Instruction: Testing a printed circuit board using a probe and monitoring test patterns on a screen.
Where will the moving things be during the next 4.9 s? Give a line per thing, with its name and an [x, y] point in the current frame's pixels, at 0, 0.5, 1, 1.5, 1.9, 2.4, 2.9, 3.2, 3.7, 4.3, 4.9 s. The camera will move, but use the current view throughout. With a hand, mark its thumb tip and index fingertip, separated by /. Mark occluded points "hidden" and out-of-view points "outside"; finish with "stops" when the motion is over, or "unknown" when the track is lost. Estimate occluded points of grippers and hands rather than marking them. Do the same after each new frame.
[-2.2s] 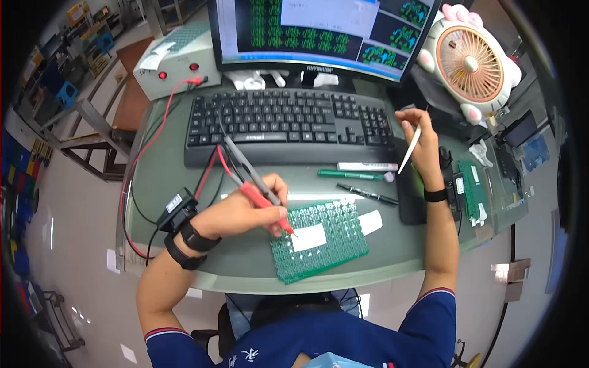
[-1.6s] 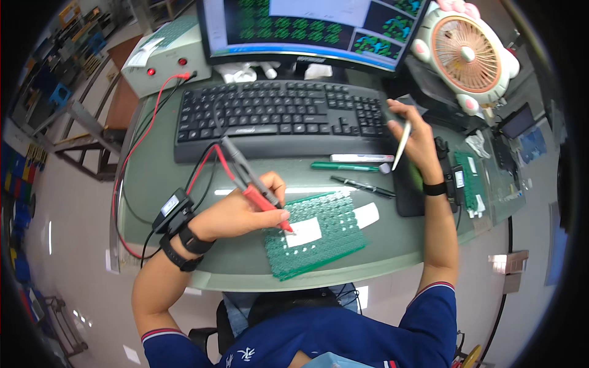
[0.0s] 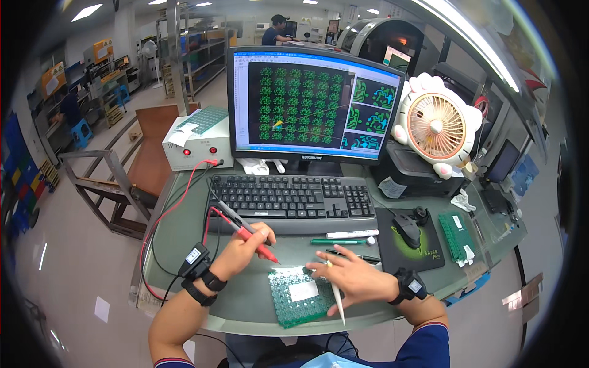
red test probe: [257, 246] [251, 241] [249, 243] [248, 243] [253, 250] [266, 270] [265, 265] [262, 264] [269, 269] [274, 271] [279, 273]
grey test probe: [239, 220] [241, 218] [234, 218] [234, 213] [242, 230] [257, 237] [256, 234] [258, 231] [259, 238] [260, 241] [262, 244]
white-handled craft knife: [336, 293] [331, 288] [333, 283] [335, 285] [351, 288] [351, 288] [348, 285] [350, 285] [367, 274] [369, 266] [368, 266]
green circuit board panel with white label: [304, 293] [303, 287] [303, 279] [303, 280] [309, 279] [309, 279] [309, 277] [308, 279] stops
left hand: [267, 233]/[271, 243] [255, 226]/[268, 228] [251, 226]/[264, 230] [251, 221]/[263, 235] [272, 250]/[273, 248] [284, 277]/[279, 268] [283, 273]/[277, 264] [282, 270]/[274, 260] [289, 277]/[280, 264] [294, 279]/[283, 266] [298, 280]/[286, 266]
right hand: [330, 311]/[317, 270] [324, 308]/[315, 271] [323, 302]/[318, 267] [325, 304]/[321, 268] [332, 285]/[337, 278] [331, 288]/[336, 278] [330, 286]/[333, 276] [330, 286]/[333, 276] [341, 278]/[333, 270] [340, 266]/[342, 270] [338, 265]/[341, 269]

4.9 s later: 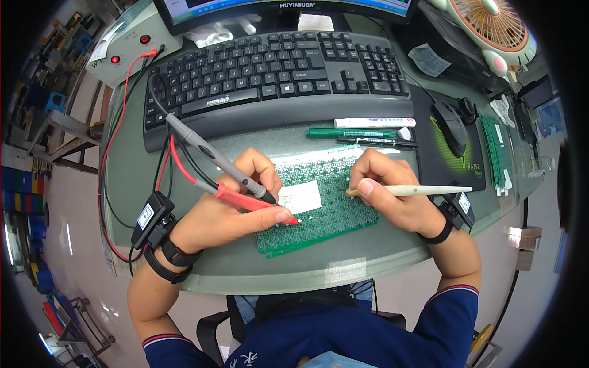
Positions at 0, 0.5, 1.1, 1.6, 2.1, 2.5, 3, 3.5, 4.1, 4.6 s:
grey test probe: [219, 159] [229, 162] [240, 151] [233, 154] stops
white-handled craft knife: [408, 190] [401, 189] [357, 191] [377, 257] [368, 260] [362, 265] [361, 266] [362, 266] [363, 267] [378, 244]
right hand: [358, 185]/[361, 187] [352, 188]/[352, 187] [288, 167]/[284, 160] [332, 244]/[328, 228] [326, 245]/[336, 233] [322, 246]/[334, 239] [323, 245]/[335, 240] [323, 244]/[335, 238] [326, 243]/[335, 238] [329, 241]/[342, 230]

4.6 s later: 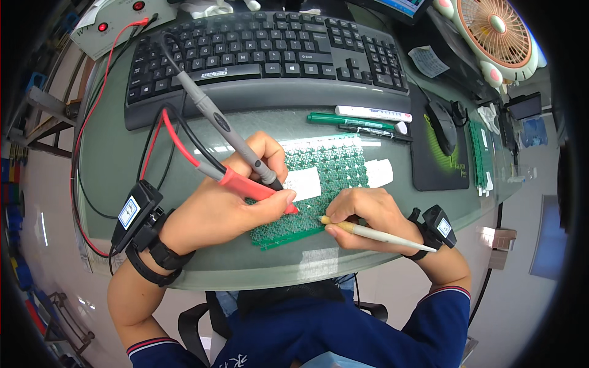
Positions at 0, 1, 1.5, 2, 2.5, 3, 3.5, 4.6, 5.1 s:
red test probe: [258, 191] [223, 133] [161, 151] [172, 148] [161, 145] [188, 142] [179, 146] [185, 148] [187, 140]
grey test probe: [228, 131] [186, 82] [125, 108] [137, 105] [133, 102] [160, 95] [150, 102] [152, 101] [158, 94]
white-handled craft knife: [375, 235] [362, 196] [358, 192] [371, 226] [371, 226] [371, 226] [371, 226] [371, 226] [336, 151]
left hand: [289, 198]/[273, 177] [222, 95]/[252, 103] [142, 102]/[196, 115] [169, 97]/[207, 126] [172, 97]/[198, 123] [195, 96]/[225, 125] [184, 99]/[214, 125] stops
right hand: [326, 231]/[341, 220] [339, 224]/[344, 167] [342, 189]/[350, 146] [459, 365]/[483, 334] unknown

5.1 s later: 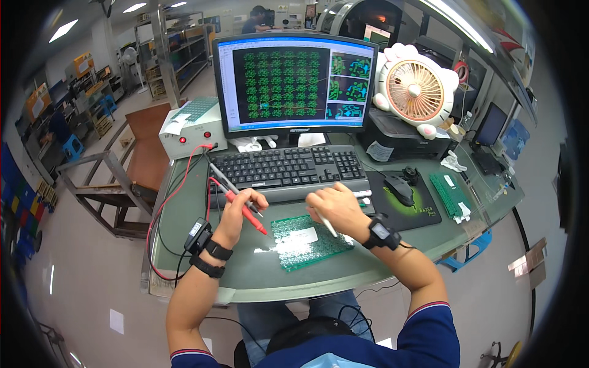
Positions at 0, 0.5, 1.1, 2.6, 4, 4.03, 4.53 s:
red test probe: [246, 213] [247, 213] [246, 210] [258, 223] [269, 232] [268, 232] [273, 236]
grey test probe: [233, 188] [233, 189] [229, 190] [245, 197] [258, 208] stops
white-handled craft knife: [325, 221] [338, 234] [344, 225] [359, 238] [348, 266] stops
left hand: [246, 191]/[261, 206] [246, 190]/[262, 205] [242, 189]/[261, 200] [260, 198]/[273, 221] [285, 232]/[285, 232] stops
right hand: [312, 212]/[316, 207] [332, 262]/[320, 224] [333, 224]/[327, 213] [337, 240]/[332, 234] [335, 264]/[331, 256] stops

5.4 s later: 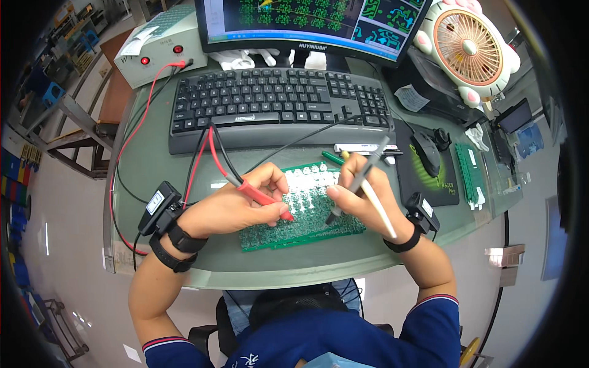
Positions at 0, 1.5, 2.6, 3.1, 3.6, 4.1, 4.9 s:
grey test probe: [359, 180] [359, 205] [353, 205] [352, 202] [343, 186] [261, 164] [257, 161]
white-handled craft knife: [371, 195] [357, 214] [355, 215] [352, 213] [340, 203] [353, 241] [346, 258]
left hand: [287, 210]/[284, 195] [285, 214]/[276, 199] [285, 214]/[277, 202] [285, 211]/[278, 201] [286, 208]/[296, 177] [288, 208]/[285, 199] [289, 204]/[283, 193]
right hand: [325, 190]/[341, 182] [323, 219]/[335, 213] [324, 217]/[334, 214] [322, 214]/[331, 212] [310, 200]/[320, 193] [326, 238]/[323, 226] [312, 247]/[319, 236]

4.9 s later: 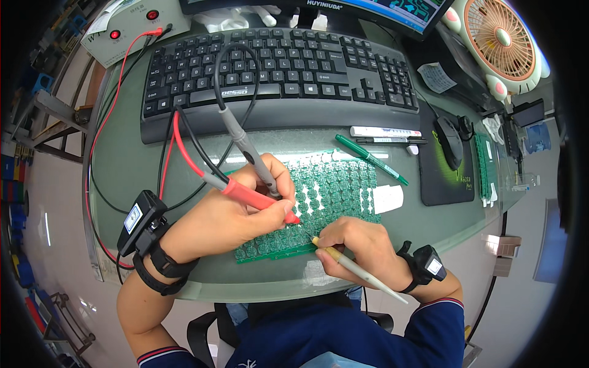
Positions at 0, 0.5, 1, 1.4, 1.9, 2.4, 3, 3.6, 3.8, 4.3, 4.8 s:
red test probe: [260, 201] [260, 203] [259, 203] [260, 202] [256, 200] [222, 242] [215, 246] [107, 290] [104, 162] [220, 221] [216, 212]
grey test probe: [249, 152] [251, 152] [250, 153] [249, 151] [243, 146] [373, 104] [362, 122] [423, 116] [426, 119] [430, 129] [435, 133]
white-handled craft knife: [358, 270] [355, 270] [355, 270] [356, 270] [392, 249] [392, 189] [379, 161] [432, 161] [432, 164] [429, 178] [432, 186]
green circuit board panel with white label: [307, 206] [307, 206] [307, 206] [307, 206] [307, 206] [305, 212] [296, 196] [307, 165] [309, 161] [312, 165] [313, 168]
left hand: [293, 209]/[284, 193] [290, 210]/[283, 195] [291, 211]/[283, 195] [290, 210]/[282, 194] [288, 205]/[281, 193] [249, 242]/[270, 231] [236, 234]/[247, 241] outside/[197, 280] [192, 210]/[236, 171] [272, 204]/[304, 194] [271, 196]/[299, 189]
right hand: [319, 254]/[328, 243] [318, 251]/[327, 242] [319, 250]/[326, 241] [318, 250]/[326, 240] [337, 222]/[337, 206] [365, 130]/[369, 129] [341, 148]/[357, 139] [397, 126]/[399, 123] [402, 130]/[403, 127] [405, 135]/[406, 133] [405, 142]/[409, 140]

